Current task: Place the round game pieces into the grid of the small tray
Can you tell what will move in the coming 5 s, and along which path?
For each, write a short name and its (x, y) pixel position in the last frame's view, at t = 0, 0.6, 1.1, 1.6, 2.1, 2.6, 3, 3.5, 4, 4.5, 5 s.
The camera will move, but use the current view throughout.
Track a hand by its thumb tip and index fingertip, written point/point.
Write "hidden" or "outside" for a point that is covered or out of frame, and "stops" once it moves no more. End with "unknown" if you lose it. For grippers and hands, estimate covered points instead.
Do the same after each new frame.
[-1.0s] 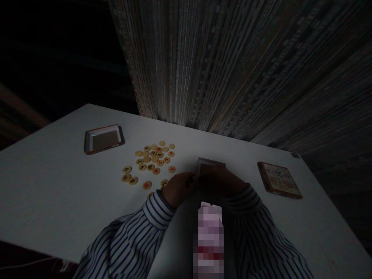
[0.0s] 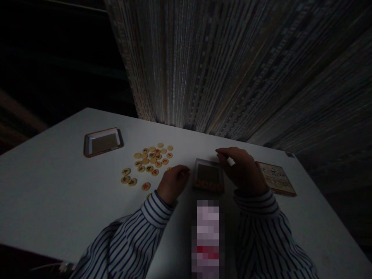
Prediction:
round wooden game piece with black character: (138, 156) (138, 156) hidden hidden hidden hidden hidden hidden (154, 160) (148, 154) (145, 149)
left hand: (188, 173)/(190, 171) (184, 169)/(185, 170) (146, 187)/(148, 185) (137, 145)/(137, 145) (136, 146)/(139, 147) (136, 149)/(139, 148) (150, 163)/(152, 160) (154, 162)/(154, 162) (153, 161)/(155, 160) (148, 155)/(152, 150) (142, 148)/(145, 146)
right hand: (220, 155)/(215, 153) (215, 157)/(209, 156) (206, 168)/(199, 164) (201, 168)/(195, 165) (182, 156)/(180, 153) (166, 150)/(162, 146) (167, 153)/(164, 150) (166, 155)/(163, 152) (166, 157)/(163, 155) stops

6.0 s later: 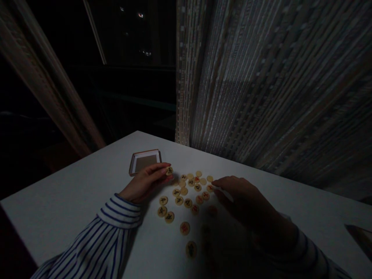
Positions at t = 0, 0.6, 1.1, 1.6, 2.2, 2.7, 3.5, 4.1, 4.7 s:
round wooden game piece with black character: (169, 170) (167, 174) (166, 177) (166, 185) stops
round wooden game piece with black character: (182, 183) (182, 183) (182, 183) (182, 183) (182, 183) (182, 183) (176, 182) (173, 175) (173, 170)
left hand: (169, 170)/(169, 166) (166, 178)/(167, 171) (166, 181)/(167, 176) (165, 187)/(169, 184) (164, 190)/(168, 184) (164, 192)/(168, 184) (159, 175)/(162, 172) stops
right hand: (218, 190)/(211, 186) (209, 183)/(205, 181) (209, 183)/(205, 181) (210, 185)/(206, 182) (210, 178)/(209, 179) (192, 177)/(189, 176) (173, 183)/(173, 183) (169, 177)/(164, 174) (169, 170)/(167, 169)

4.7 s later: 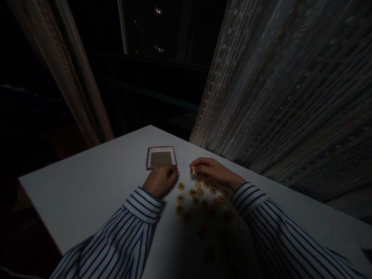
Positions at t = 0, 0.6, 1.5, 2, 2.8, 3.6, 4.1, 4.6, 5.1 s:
round wooden game piece with black character: (193, 170) (196, 172) (197, 173) (189, 179) (188, 182) hidden hidden hidden hidden
round wooden game piece with red character: (230, 185) (230, 185) (230, 185) (230, 185) (230, 185) (230, 185) (230, 182) (231, 176) (231, 174)
left hand: (177, 171)/(178, 170) (177, 171)/(179, 169) (177, 171)/(179, 170) (177, 172)/(179, 171) (181, 174)/(183, 175) (191, 170)/(191, 170) stops
right hand: (194, 170)/(190, 168) (196, 178)/(191, 168) (199, 179)/(192, 171) (188, 182)/(186, 177) (209, 172)/(203, 170) (226, 183)/(222, 178) (225, 184)/(220, 180) (225, 177)/(218, 174) (225, 177)/(221, 175)

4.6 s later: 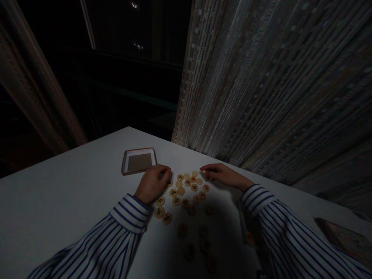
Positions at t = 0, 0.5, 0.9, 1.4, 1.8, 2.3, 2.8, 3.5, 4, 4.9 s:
round wooden game piece with red character: (204, 173) (204, 171) (206, 173) (207, 173) (207, 173) (208, 177) (208, 180) stops
round wooden game piece with red character: (181, 191) (181, 191) (181, 191) (181, 191) (181, 191) (181, 191) (181, 191) (182, 191) (183, 190) (180, 174)
left hand: (170, 170)/(171, 172) (170, 170)/(171, 172) (170, 170)/(171, 172) (170, 171)/(172, 172) (171, 171)/(172, 173) (170, 172)/(172, 174) (177, 181)/(178, 180) (186, 193)/(182, 191) (187, 192)/(183, 193) (181, 171)/(182, 168)
right hand: (205, 174)/(199, 171) (203, 173)/(200, 172) (207, 178)/(204, 171) (206, 178)/(202, 171) (207, 173)/(205, 172) (210, 179)/(207, 177) (211, 183)/(208, 180) (215, 182)/(211, 180) (217, 183)/(212, 180) (212, 184)/(207, 180)

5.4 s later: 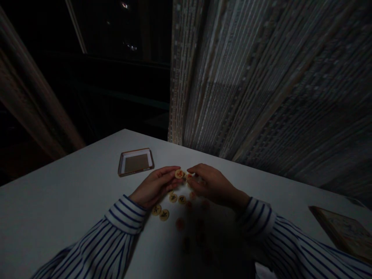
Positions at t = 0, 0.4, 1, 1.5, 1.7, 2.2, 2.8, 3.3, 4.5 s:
round wooden game piece with red character: (180, 174) (182, 176) (184, 181) (181, 179) (182, 179) (201, 190) (269, 207) (264, 210) (251, 213)
left hand: (177, 173)/(180, 169) (180, 175)/(182, 173) (186, 180)/(184, 177) (186, 179)/(184, 175) (183, 176)/(184, 173) (206, 190)/(202, 181) (267, 204)/(257, 195) (260, 208)/(255, 199) (250, 233)/(251, 219)
right hand: (189, 182)/(185, 174) (181, 180)/(182, 174) (186, 175)/(183, 178) (204, 178)/(197, 179) (226, 187)/(217, 186) (270, 209)/(254, 205) (281, 219)/(264, 200) (264, 215)/(251, 202) (251, 215)/(245, 211)

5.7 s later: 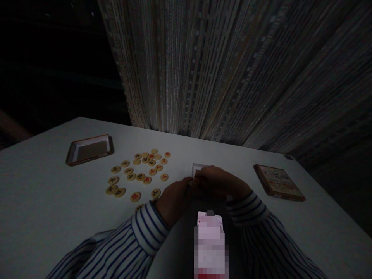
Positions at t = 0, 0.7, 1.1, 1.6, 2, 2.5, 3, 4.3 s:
left hand: (192, 191)/(195, 180) (193, 190)/(193, 179) (183, 177)/(187, 178) (168, 158)/(169, 161) (141, 150)/(143, 151) (123, 151)/(126, 147) (111, 148)/(115, 147) (166, 180)/(169, 174)
right hand: (198, 182)/(197, 185) (200, 180)/(198, 182) (204, 165)/(201, 168) (204, 157)/(198, 155) (209, 156)/(197, 149) (203, 144)/(196, 137) (186, 147)/(179, 140) (184, 165)/(182, 159)

